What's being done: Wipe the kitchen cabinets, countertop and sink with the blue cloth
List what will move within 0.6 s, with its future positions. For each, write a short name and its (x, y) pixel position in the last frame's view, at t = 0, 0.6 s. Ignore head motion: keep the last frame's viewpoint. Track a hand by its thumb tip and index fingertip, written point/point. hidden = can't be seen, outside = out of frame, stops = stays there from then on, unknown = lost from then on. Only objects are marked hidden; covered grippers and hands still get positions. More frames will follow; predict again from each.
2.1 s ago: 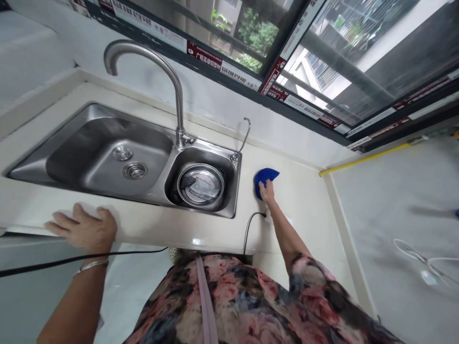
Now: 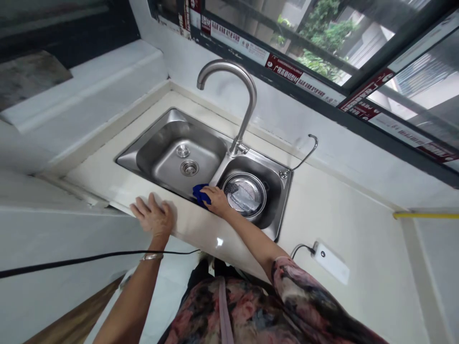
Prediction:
blue cloth: (202, 195) (219, 169)
right hand: (204, 201)/(200, 192) (217, 176)/(216, 166)

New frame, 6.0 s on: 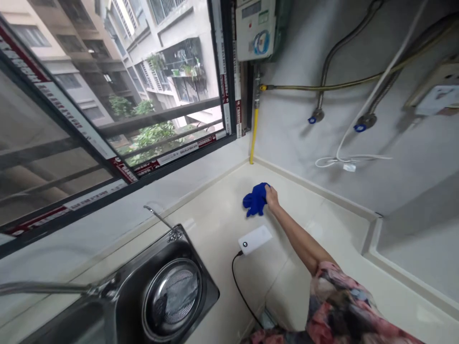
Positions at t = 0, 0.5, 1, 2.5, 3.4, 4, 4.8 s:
blue cloth: (256, 200) (303, 223) (324, 273) (280, 198) (252, 203) (343, 230) (262, 178)
right hand: (265, 184)/(262, 187) (294, 220)/(294, 217) (315, 266)/(313, 261) (273, 194)/(279, 189) (245, 202)/(246, 195) (334, 221)/(346, 221) (253, 175)/(262, 171)

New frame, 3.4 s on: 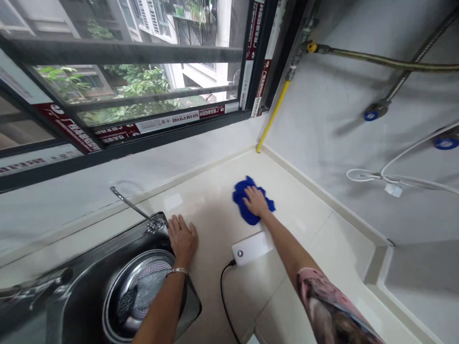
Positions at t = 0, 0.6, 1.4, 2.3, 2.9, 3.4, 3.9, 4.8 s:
blue cloth: (251, 201) (342, 246) (265, 172) (188, 209) (203, 204) (163, 211) (190, 217) (190, 241)
left hand: (190, 224)/(179, 216) (193, 223)/(179, 215) (192, 227)/(178, 217) (194, 229)/(180, 220) (198, 248)/(184, 239) (200, 250)/(186, 238) (197, 250)/(188, 240) outside
right hand: (244, 199)/(245, 190) (336, 235)/(347, 236) (256, 166)/(266, 164) (182, 215)/(172, 211) (197, 207)/(194, 196) (155, 215)/(145, 211) (185, 224)/(176, 218) (175, 251)/(170, 233)

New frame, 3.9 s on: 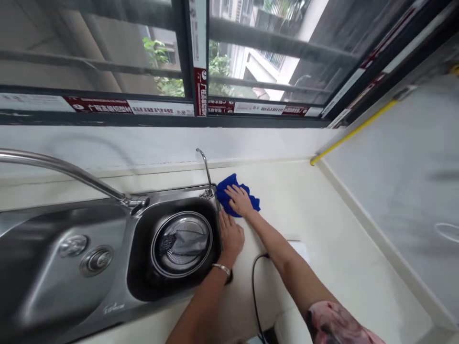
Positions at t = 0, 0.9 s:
blue cloth: (236, 196) (231, 216)
left hand: (235, 227)/(229, 214) (124, 333)/(120, 314)
right hand: (230, 200)/(224, 191) (218, 218)/(216, 202)

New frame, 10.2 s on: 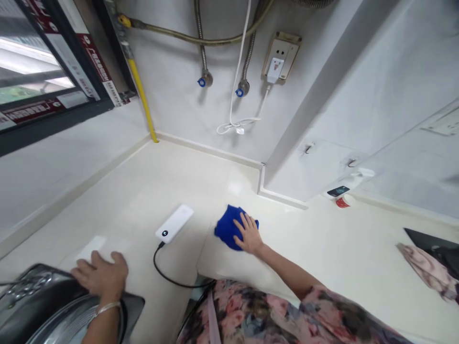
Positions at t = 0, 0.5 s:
blue cloth: (235, 227) (254, 234)
right hand: (236, 236)/(235, 220) (255, 242)/(254, 226)

